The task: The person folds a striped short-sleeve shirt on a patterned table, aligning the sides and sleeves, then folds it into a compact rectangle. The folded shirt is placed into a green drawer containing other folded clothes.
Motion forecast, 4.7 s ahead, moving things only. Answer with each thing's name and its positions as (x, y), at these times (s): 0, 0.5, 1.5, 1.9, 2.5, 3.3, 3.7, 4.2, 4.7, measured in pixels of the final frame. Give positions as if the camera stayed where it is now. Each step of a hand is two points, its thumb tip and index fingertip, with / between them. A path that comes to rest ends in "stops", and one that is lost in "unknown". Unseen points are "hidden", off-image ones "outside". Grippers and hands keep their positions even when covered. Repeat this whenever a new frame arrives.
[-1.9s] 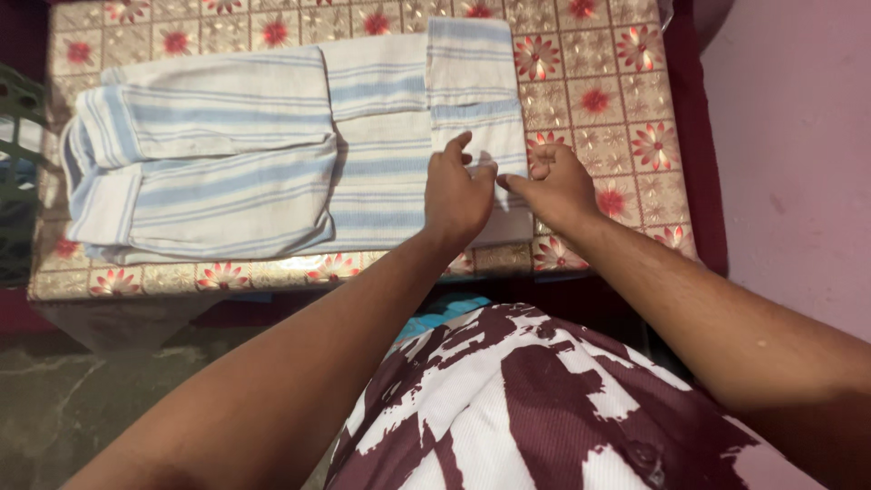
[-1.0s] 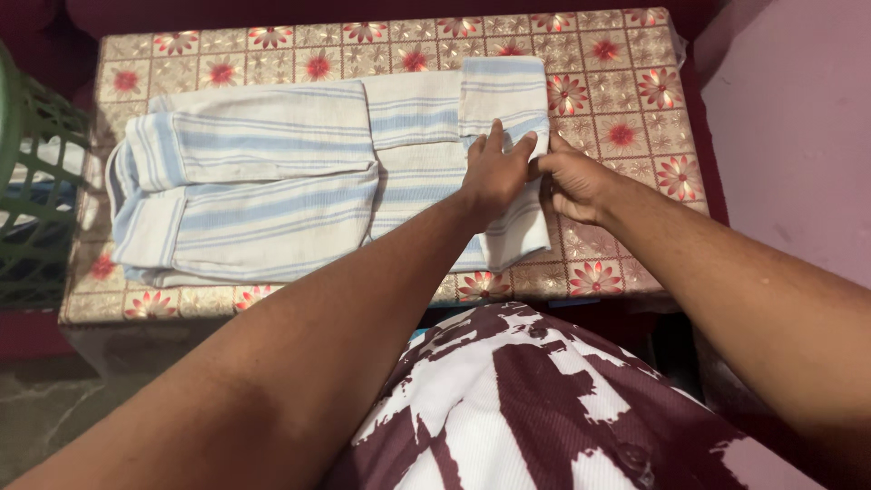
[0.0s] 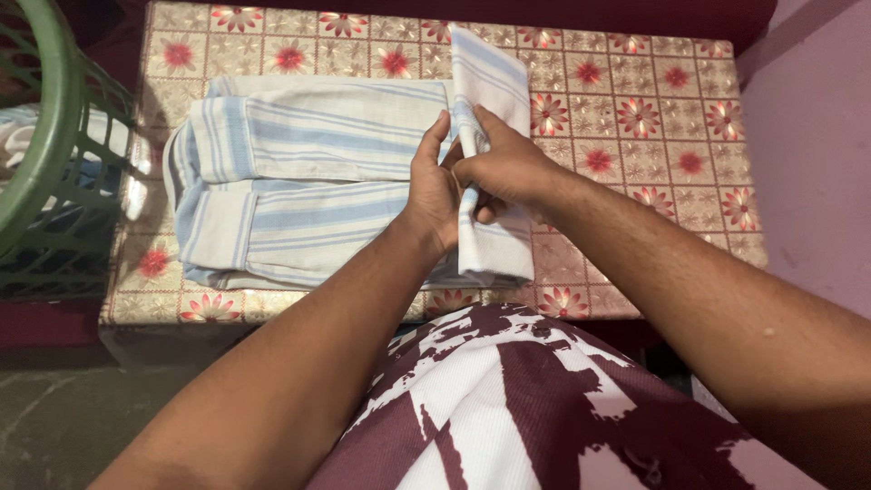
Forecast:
white and blue striped shirt: (351, 177) (352, 182) (393, 170) (394, 165) (384, 168) (410, 148) (402, 151) (453, 168) (453, 168)
left hand: (441, 115)/(492, 125) (416, 154)/(472, 166) (469, 219)/(460, 212) (466, 225)/(460, 228) (448, 154)/(417, 148) (471, 136)/(475, 144) (461, 137)/(428, 119) (520, 195)/(521, 152) (511, 200)/(525, 154)
right hand: (465, 179)/(486, 107) (424, 197)/(444, 125) (491, 238)/(545, 194) (502, 238)/(556, 186) (447, 253)/(482, 177) (469, 280)/(452, 227) (456, 252)/(472, 210) (448, 251)/(507, 180) (507, 213)/(497, 216)

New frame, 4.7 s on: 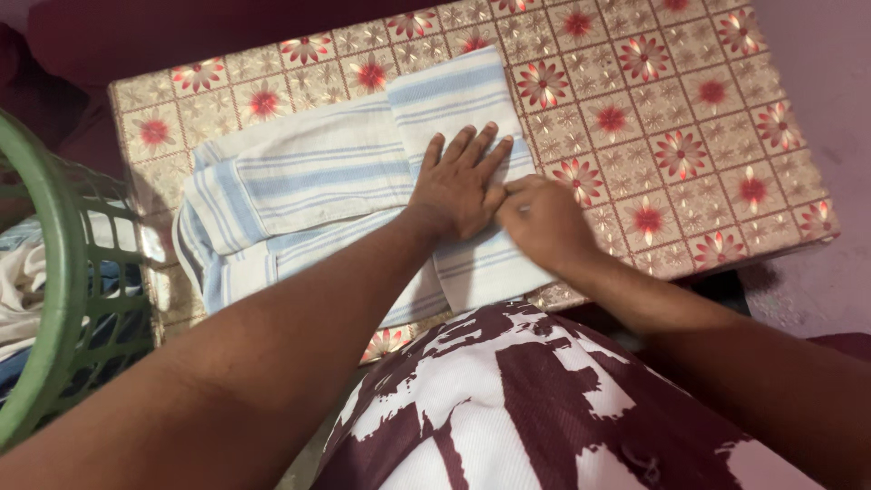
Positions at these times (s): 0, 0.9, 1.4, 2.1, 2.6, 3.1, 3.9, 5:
white and blue striped shirt: (374, 188) (374, 188) (374, 188) (374, 188) (374, 188) (374, 188) (374, 188) (373, 208)
left hand: (497, 187)/(503, 137) (453, 96)/(450, 76) (513, 63)/(472, 46) (488, 70)/(501, 53) (495, 93)/(496, 48) (498, 87)/(498, 42) (525, 184)/(532, 134) (479, 240)/(433, 188)
right hand: (494, 203)/(488, 206) (447, 160)/(484, 96) (448, 159)/(485, 91) (444, 158)/(483, 98) (446, 166)/(488, 109) (484, 229)/(527, 162) (488, 249)/(531, 185) (508, 172)/(520, 188)

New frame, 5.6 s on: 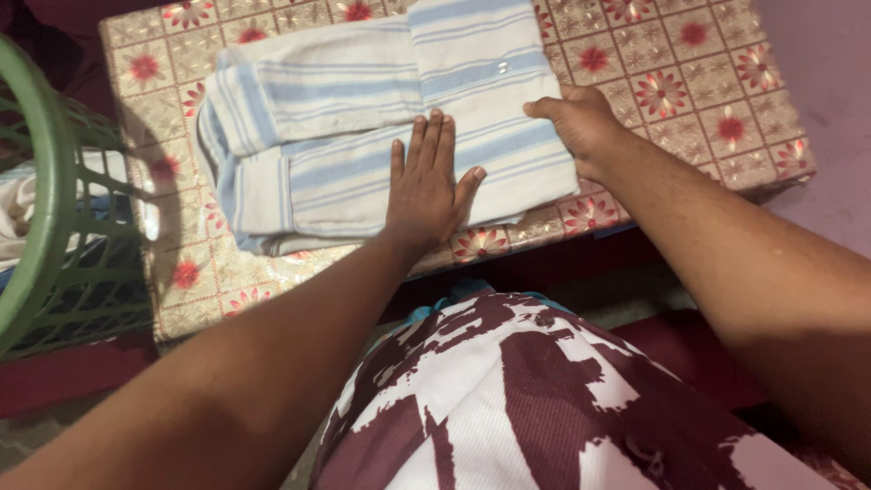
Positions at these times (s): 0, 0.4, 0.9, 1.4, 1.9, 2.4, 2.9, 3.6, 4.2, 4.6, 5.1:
white and blue striped shirt: (381, 129) (445, 107) (451, 119) (449, 118) (412, 114) (369, 113) (355, 120) (323, 136) (316, 149) stops
left hand: (479, 169)/(445, 118) (528, 175)/(503, 117) (547, 89)/(512, 75) (524, 56)/(545, 84) (491, 62)/(523, 70) (433, 67)/(473, 69) (381, 76)/(438, 76) (276, 122)/(347, 104) (260, 141)/(335, 119) (231, 145)/(314, 139) (315, 204)/(279, 214)
right hand: (528, 108)/(526, 105) (587, 125)/(572, 126) (606, 108)/(577, 112) (617, 56)/(572, 78) (542, 58)/(508, 40) (460, 112)/(458, 47) (403, 111)/(425, 32) (338, 167)/(370, 68) (354, 180)/(359, 94) (349, 187)/(365, 87) (349, 196)/(369, 84)

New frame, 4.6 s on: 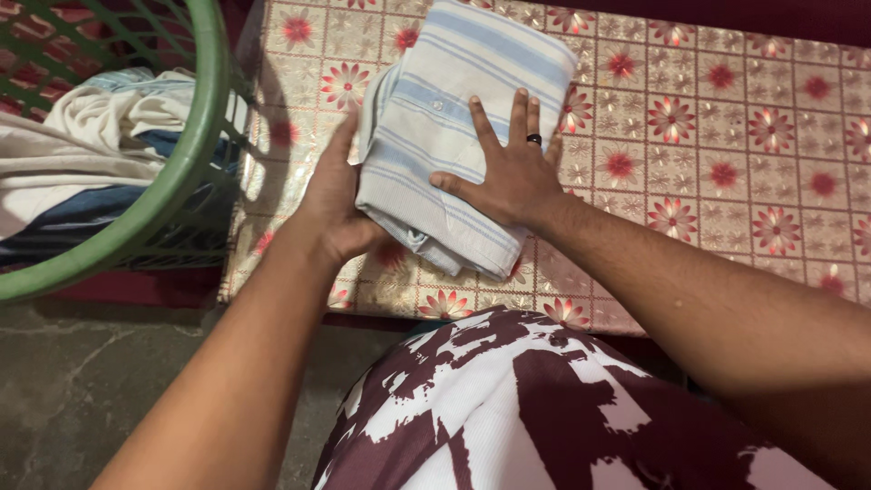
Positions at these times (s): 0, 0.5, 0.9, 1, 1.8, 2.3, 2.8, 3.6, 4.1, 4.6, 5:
left hand: (360, 113)/(423, 132) (398, 189)/(359, 188) (391, 184)/(388, 197) (387, 184)/(385, 196) (371, 84)/(376, 64) (364, 114)/(305, 90) (372, 91)/(318, 56) (350, 91)/(331, 104) (358, 136)/(324, 148) (347, 133)/(310, 151) (351, 134)/(327, 150)
right hand: (436, 184)/(478, 101) (431, 192)/(482, 99) (418, 197)/(454, 129) (412, 207)/(440, 154) (395, 201)/(410, 156) (542, 182)/(598, 154) (544, 113)/(593, 71) (544, 61)/(552, 50) (574, 78)/(570, 107) (551, 156)/(562, 156) (547, 163)/(571, 170)

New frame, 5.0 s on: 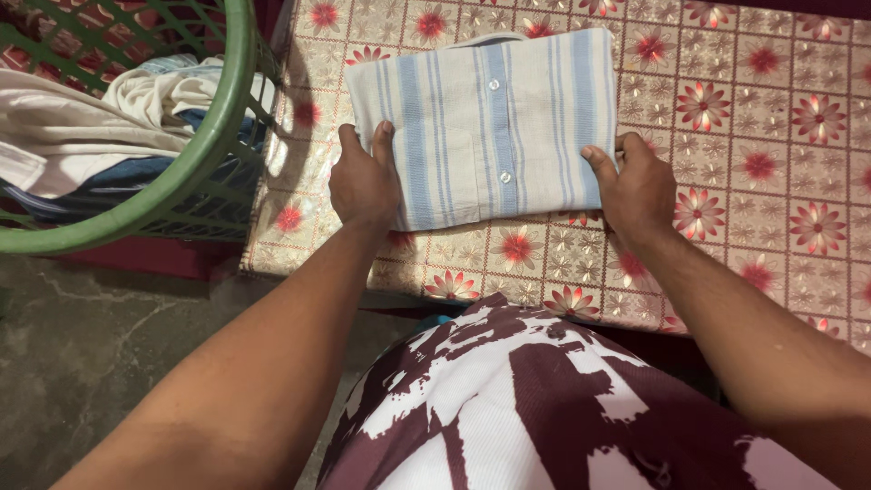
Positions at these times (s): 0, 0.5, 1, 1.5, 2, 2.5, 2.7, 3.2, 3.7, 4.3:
left hand: (387, 124)/(363, 142) (369, 126)/(339, 136) (363, 118)/(355, 124) (372, 128)/(351, 131) (480, 147)/(458, 80) (489, 157)/(460, 85) (489, 160)/(460, 89) (493, 158)/(473, 79) (478, 140)/(437, 65) (420, 182)/(359, 179)
right hand: (585, 153)/(611, 160) (599, 106)/(622, 99) (598, 84)/(599, 81) (593, 108)/(644, 59) (505, 167)/(541, 84) (508, 174)/(546, 92) (509, 176)/(546, 95) (490, 148)/(526, 65) (497, 125)/(533, 61) (511, 213)/(534, 128)

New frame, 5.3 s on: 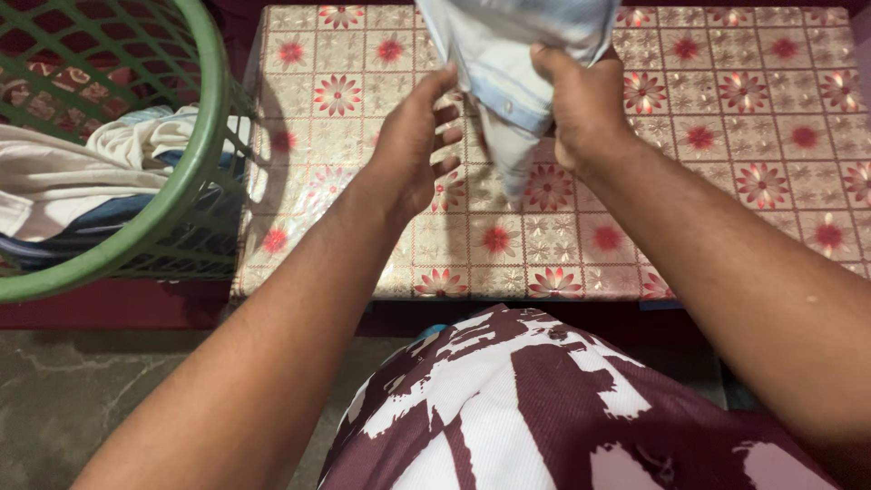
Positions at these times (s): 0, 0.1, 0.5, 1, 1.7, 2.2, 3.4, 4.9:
white and blue striped shirt: (514, 61) (529, 57) (555, 111) (540, 148) (530, 148) (509, 157) (483, 172) (493, 164)
left hand: (446, 71)/(453, 82) (448, 81)/(450, 96) (473, 121)/(480, 133) (455, 176)/(423, 161) (441, 143)/(417, 134) (441, 165)/(396, 143) (415, 176)/(375, 133) (430, 142)/(420, 127)
right hand: (538, 51)/(538, 44) (559, 39)/(552, 27) (602, 119)/(572, 112) (618, 208)/(614, 217) (631, 149)/(654, 137) (571, 159)/(585, 131) (541, 205)/(526, 195) (558, 177)/(551, 156)

